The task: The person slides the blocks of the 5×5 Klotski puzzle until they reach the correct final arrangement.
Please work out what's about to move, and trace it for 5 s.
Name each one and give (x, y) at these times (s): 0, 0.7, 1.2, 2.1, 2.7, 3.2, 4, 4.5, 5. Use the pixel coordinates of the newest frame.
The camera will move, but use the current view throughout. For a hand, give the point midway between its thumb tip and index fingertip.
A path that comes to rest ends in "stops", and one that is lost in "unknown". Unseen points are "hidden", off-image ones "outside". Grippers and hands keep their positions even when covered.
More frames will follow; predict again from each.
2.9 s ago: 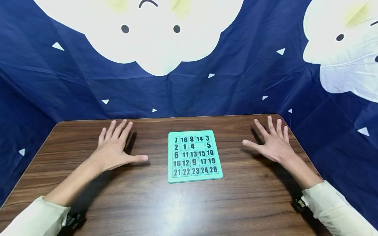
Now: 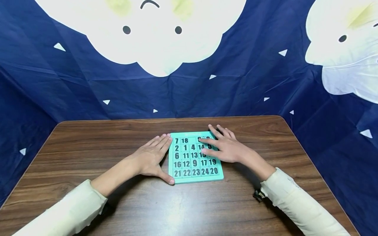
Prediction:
teal tile numbered 1: (185, 147) (185, 147) (185, 147) (185, 147) (185, 147) (179, 140) stops
teal tile numbered 2: (177, 148) (177, 148) (177, 148) (185, 147) (185, 147) (185, 147) (185, 140) stops
teal tile numbered 18: (185, 140) (191, 140) stops
right hand: (195, 145) (188, 145) (183, 150) (182, 151) (174, 154) (176, 146) (183, 145) (198, 147) (200, 153)

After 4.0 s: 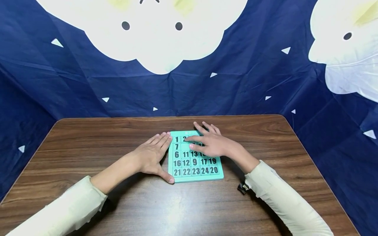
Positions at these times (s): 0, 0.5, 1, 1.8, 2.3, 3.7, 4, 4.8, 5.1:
teal tile numbered 3: hidden (208, 138) (208, 138) (208, 138) (208, 138) (208, 138) (200, 138) stops
teal tile numbered 4: (193, 146) (193, 146) (193, 146) (185, 146) stops
teal tile numbered 14: (201, 145) (201, 145) (201, 146) (193, 146) (201, 146) stops
right hand: (183, 144) (198, 146) (200, 152) (192, 148) (192, 144) (205, 144) (199, 145) (205, 143) (202, 151)

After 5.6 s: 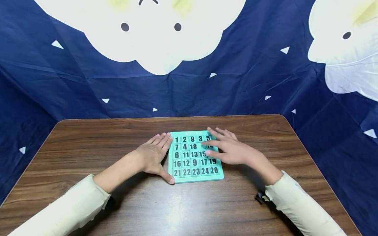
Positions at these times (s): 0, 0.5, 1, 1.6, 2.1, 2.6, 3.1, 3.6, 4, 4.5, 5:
teal tile numbered 3: (200, 138) (200, 138) (200, 138) (196, 139) (192, 139) stops
teal tile numbered 4: (185, 147) (185, 147) (185, 147) (185, 147) (185, 147) (185, 147) (185, 147) (193, 147) stops
teal tile numbered 7: (177, 147) (177, 147) (177, 147) (177, 147) (177, 147) (177, 147) (177, 147) (177, 147) (177, 147) (185, 147) (185, 147)
teal tile numbered 8: (193, 139) (193, 139) (193, 141) (193, 146) (193, 146) (193, 146) (201, 146) hidden hidden hidden hidden
teal tile numbered 18: (193, 146) (201, 146) (201, 146) (201, 146) (201, 146) (200, 139) stops
right hand: (199, 149) (200, 151) (191, 149) (194, 146) (197, 150) (191, 149) (194, 150) (190, 151) (176, 154) (177, 148) (175, 155)

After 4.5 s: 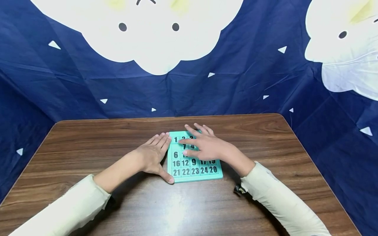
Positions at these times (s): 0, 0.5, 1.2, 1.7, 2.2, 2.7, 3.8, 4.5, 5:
teal tile numbered 3: (191, 138) (191, 138) (192, 139) (183, 140) (183, 139) (183, 139) (183, 139) (183, 139) (191, 139)
teal tile numbered 4: (192, 146) (192, 146) (192, 146) (192, 146) (191, 139) (194, 139) stops
teal tile numbered 8: hidden hidden (200, 145) (200, 145) (200, 145) (200, 145) (192, 146) stops
teal tile numbered 18: (199, 138) (199, 138) (199, 138) (199, 138) (199, 138) (199, 138) (200, 146) hidden hidden
right hand: (176, 148) (174, 155) (182, 143) (182, 146) (188, 145) (199, 153) (193, 149) (186, 144) (187, 143)

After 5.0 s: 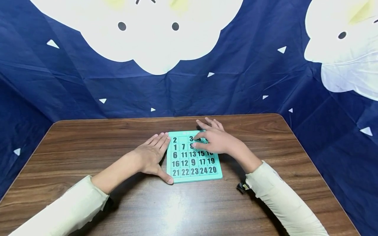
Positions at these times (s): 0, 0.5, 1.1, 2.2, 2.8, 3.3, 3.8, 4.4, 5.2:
teal tile numbered 1: (175, 147) (175, 147) (175, 147) (175, 139) stops
teal tile numbered 2: (175, 140) (181, 139) stops
teal tile numbered 9: (193, 162) (193, 162) (193, 162) (193, 162) (193, 162) (193, 162) (193, 162) (193, 162) (192, 154)
teal tile numbered 11: (184, 155) (184, 155) (184, 155) (184, 155) (184, 155) (184, 155) (176, 155) stops
teal tile numbered 13: (193, 154) (193, 154) (193, 154) (193, 154) (193, 154) (193, 154) (189, 154) (184, 155) (184, 154)
right hand: (187, 143) (179, 144) (170, 150) (181, 152) (201, 162) (191, 164) (176, 165) (181, 164) (186, 162)

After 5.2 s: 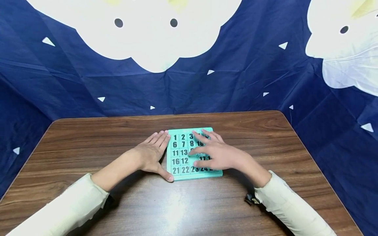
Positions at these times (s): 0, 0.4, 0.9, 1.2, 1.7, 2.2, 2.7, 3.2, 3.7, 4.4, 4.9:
teal tile numbered 6: (175, 145) (175, 145) (175, 145) (175, 145) (175, 145) (175, 146) (176, 154) stops
teal tile numbered 7: (183, 144) (183, 144) (183, 144) (183, 144) (183, 144) (183, 145) (183, 145) (176, 145) stops
teal tile numbered 8: (191, 144) (191, 144) (191, 144) (191, 144) hidden hidden hidden hidden (183, 145) stops
teal tile numbered 11: (175, 153) (175, 153) (175, 153) (175, 153) (176, 159) (176, 162) stops
teal tile numbered 12: (185, 161) (191, 160) (193, 160) stops
teal tile numbered 16: (175, 161) (175, 161) (176, 161) (185, 161) stops
right hand: (186, 161) (188, 167) (174, 169) (182, 167) (172, 165) (172, 155) (174, 154) (173, 153) (180, 153) (191, 152) (198, 160)

